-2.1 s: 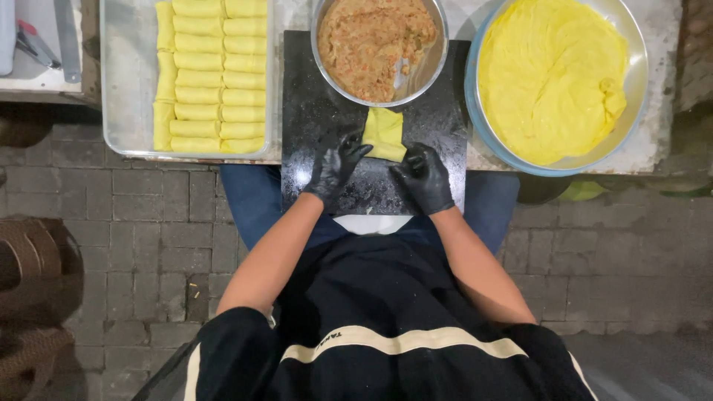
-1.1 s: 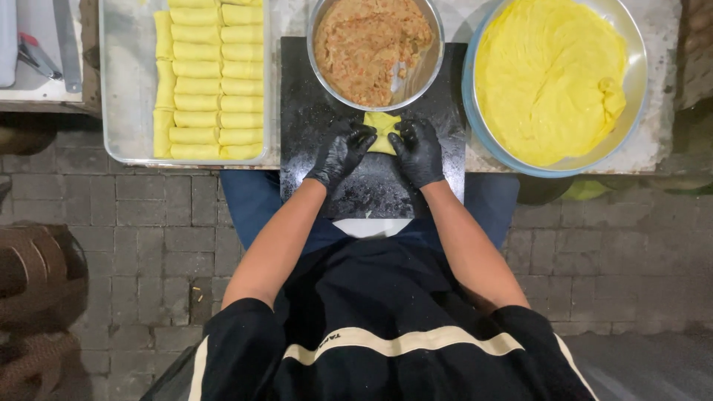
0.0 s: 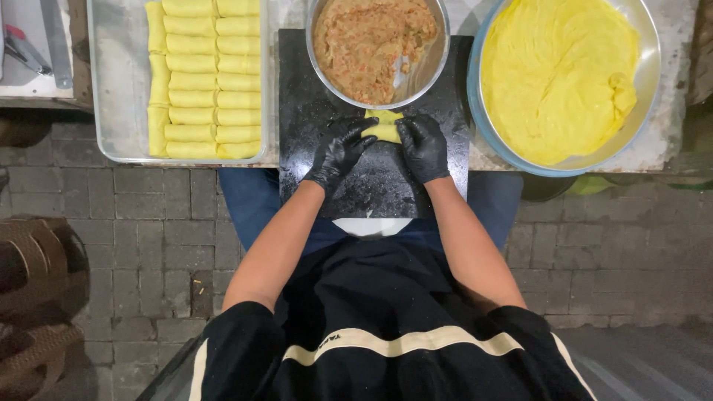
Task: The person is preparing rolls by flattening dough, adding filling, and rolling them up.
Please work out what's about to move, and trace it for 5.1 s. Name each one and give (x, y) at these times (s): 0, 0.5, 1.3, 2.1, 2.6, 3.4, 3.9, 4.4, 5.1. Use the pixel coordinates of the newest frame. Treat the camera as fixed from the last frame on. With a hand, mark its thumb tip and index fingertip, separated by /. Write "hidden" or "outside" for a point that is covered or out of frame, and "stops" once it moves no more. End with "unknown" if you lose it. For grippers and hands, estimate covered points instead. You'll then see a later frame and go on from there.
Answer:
yellow filled roll: (383, 127) (383, 123) (386, 121) (383, 114) (388, 119) (382, 136) (382, 143) (367, 162) (338, 210)
left hand: (385, 126)/(376, 111) (375, 118)/(370, 113) (368, 136)/(373, 114) (361, 126)/(363, 113) (380, 144)/(369, 131) (372, 128)/(364, 127) (387, 146)/(382, 127) (387, 137)/(386, 117) (376, 179)/(368, 165)
right hand: (400, 124)/(403, 122) (397, 117)/(400, 116) (394, 125)/(401, 113) (395, 105)/(409, 99) (391, 133)/(401, 112) (400, 125)/(403, 125) (378, 146)/(385, 129) (376, 158)/(378, 139) (366, 202)/(364, 162)

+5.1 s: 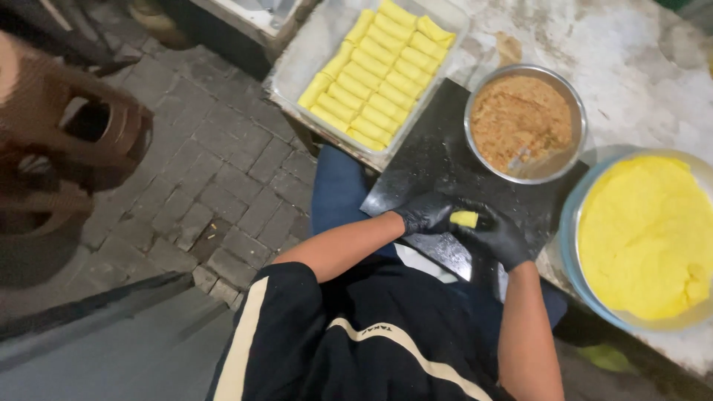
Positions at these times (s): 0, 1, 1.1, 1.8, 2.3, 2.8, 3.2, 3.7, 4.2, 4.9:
yellow filled roll: (463, 219) hidden hidden hidden hidden hidden hidden (335, 91) stops
round metal tray of yellow wrappers: (655, 237) (655, 237) (655, 237) (655, 237) (655, 237) (655, 237) (655, 237) (651, 237) (676, 244) (651, 235)
left hand: (461, 225)/(458, 211) (311, 75)/(308, 75) (310, 76)/(308, 76) (303, 77)/(302, 85) (304, 70)/(306, 72) (306, 95)/(284, 99) (362, 127)/(342, 130) (542, 255)/(509, 244) (528, 279)/(527, 268) (550, 278)/(542, 273)
right hand: (452, 236)/(465, 205) (482, 211)/(490, 206) (483, 210)/(490, 204) (495, 210)/(501, 204) (489, 208)/(489, 201) (493, 217)/(494, 203) (565, 258)/(569, 249) (702, 297)/outside outside (703, 265)/(699, 262)

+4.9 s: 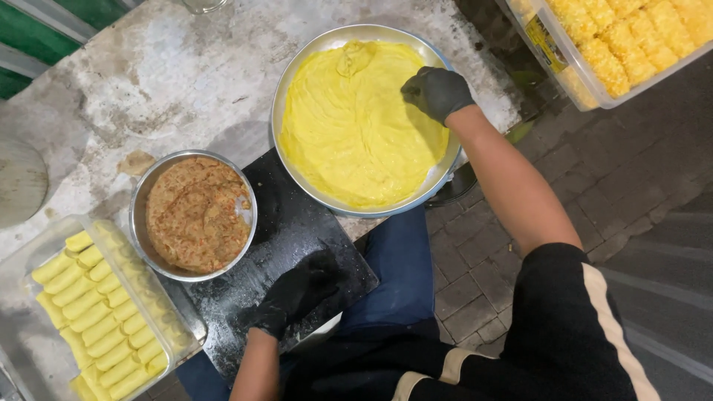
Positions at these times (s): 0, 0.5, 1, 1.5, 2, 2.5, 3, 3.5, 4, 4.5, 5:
left hand: (332, 285)/(337, 272) (355, 173)/(354, 162) (367, 122)/(362, 115) (371, 123)/(369, 124) (380, 144)/(371, 117) (390, 148)/(384, 129) (383, 140)/(383, 137) (390, 136)/(388, 127) (385, 128)/(384, 125) (392, 132)/(390, 133) (385, 127)/(384, 130)
right hand: (404, 96)/(404, 92) (407, 98)/(408, 100) (413, 97)/(414, 93) (390, 113)/(385, 99) (389, 119)/(391, 115) (405, 131)/(408, 126) (407, 131)/(403, 126) (400, 122)/(401, 117) (405, 123)/(406, 119) (393, 130)/(396, 133) (390, 138)/(394, 137)

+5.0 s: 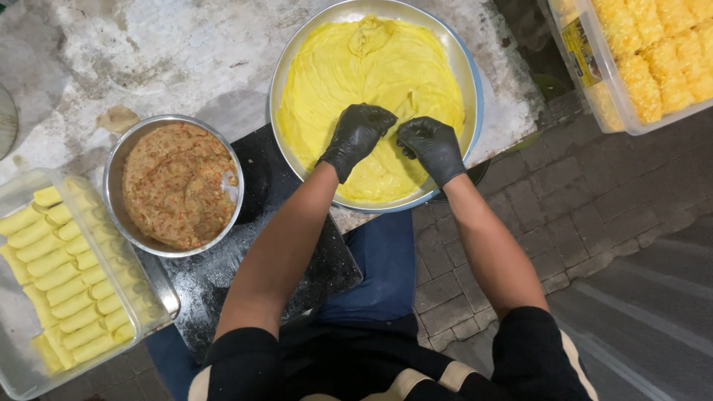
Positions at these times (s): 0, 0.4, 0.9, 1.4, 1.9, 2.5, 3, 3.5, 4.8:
thin yellow dough wrapper: hidden hidden hidden hidden hidden hidden (400, 126) (399, 124) (413, 136)
left hand: (395, 121)/(394, 123) (393, 121)/(392, 125) (393, 122)/(392, 126) (391, 121)/(388, 121) (387, 129)/(385, 128) (375, 142)/(372, 141) (374, 136)/(375, 132) (366, 132)/(362, 132) (359, 113)/(359, 99)
right hand: (399, 133)/(403, 132) (396, 130)/(399, 132) (393, 134)/(395, 132) (396, 134)/(398, 130) (398, 133)/(398, 130) (396, 130)/(396, 128) (378, 145)/(387, 137) (390, 137)/(391, 135) (445, 126)/(437, 121)

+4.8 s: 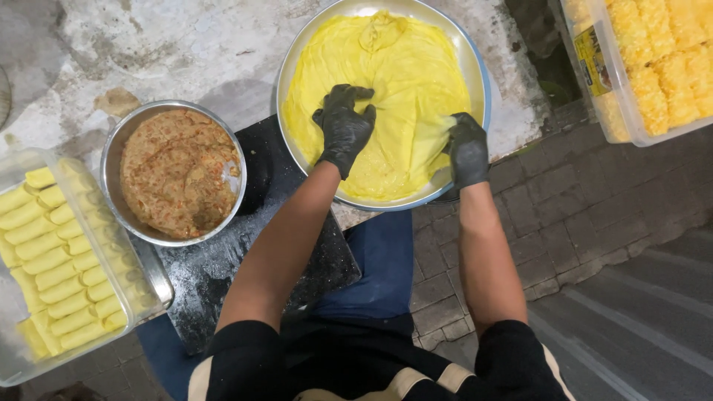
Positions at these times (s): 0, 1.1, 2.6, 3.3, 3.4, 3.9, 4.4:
thin yellow dough wrapper: (421, 136) (502, 119) (237, 263) (237, 272) (239, 270) (214, 295) (210, 292)
left hand: (370, 109)/(371, 95) (410, 149)/(406, 105) (237, 310)/(232, 297) (241, 334)/(245, 315) (229, 330)/(226, 310) (180, 302)/(156, 284) (174, 254)/(155, 239)
right hand: (454, 127)/(447, 122) (549, 97)/(538, 88) (264, 303)/(257, 296) (267, 302)/(259, 295) (265, 269)/(257, 255) (227, 173)/(191, 149) (236, 167)/(213, 141)

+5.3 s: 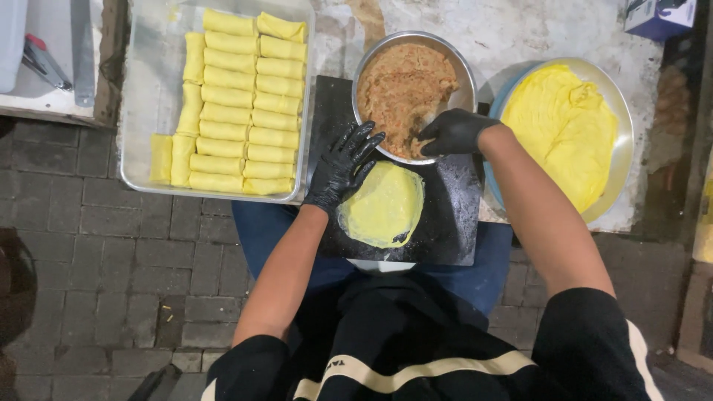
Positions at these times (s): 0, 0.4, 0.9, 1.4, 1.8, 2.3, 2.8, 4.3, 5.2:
portion of orange-brown filling: hidden (414, 147) (408, 179) (394, 205) (383, 225) (388, 229) (377, 225) (383, 224) hidden
left hand: (374, 157)/(384, 137) (373, 158)/(384, 138) (371, 162)/(383, 145) (382, 225)/(374, 214) (374, 232)/(370, 224) (387, 232)/(387, 215) (382, 233)/(378, 211) (381, 251)/(365, 240) (375, 216)/(366, 204)
right hand: (421, 151)/(423, 139) (419, 147)/(417, 138) (424, 190)/(415, 179) (387, 226)/(379, 217) (386, 238)/(393, 215) (389, 241)/(391, 230) (387, 241)/(388, 231) (392, 249)/(398, 239) (393, 214)/(399, 209)

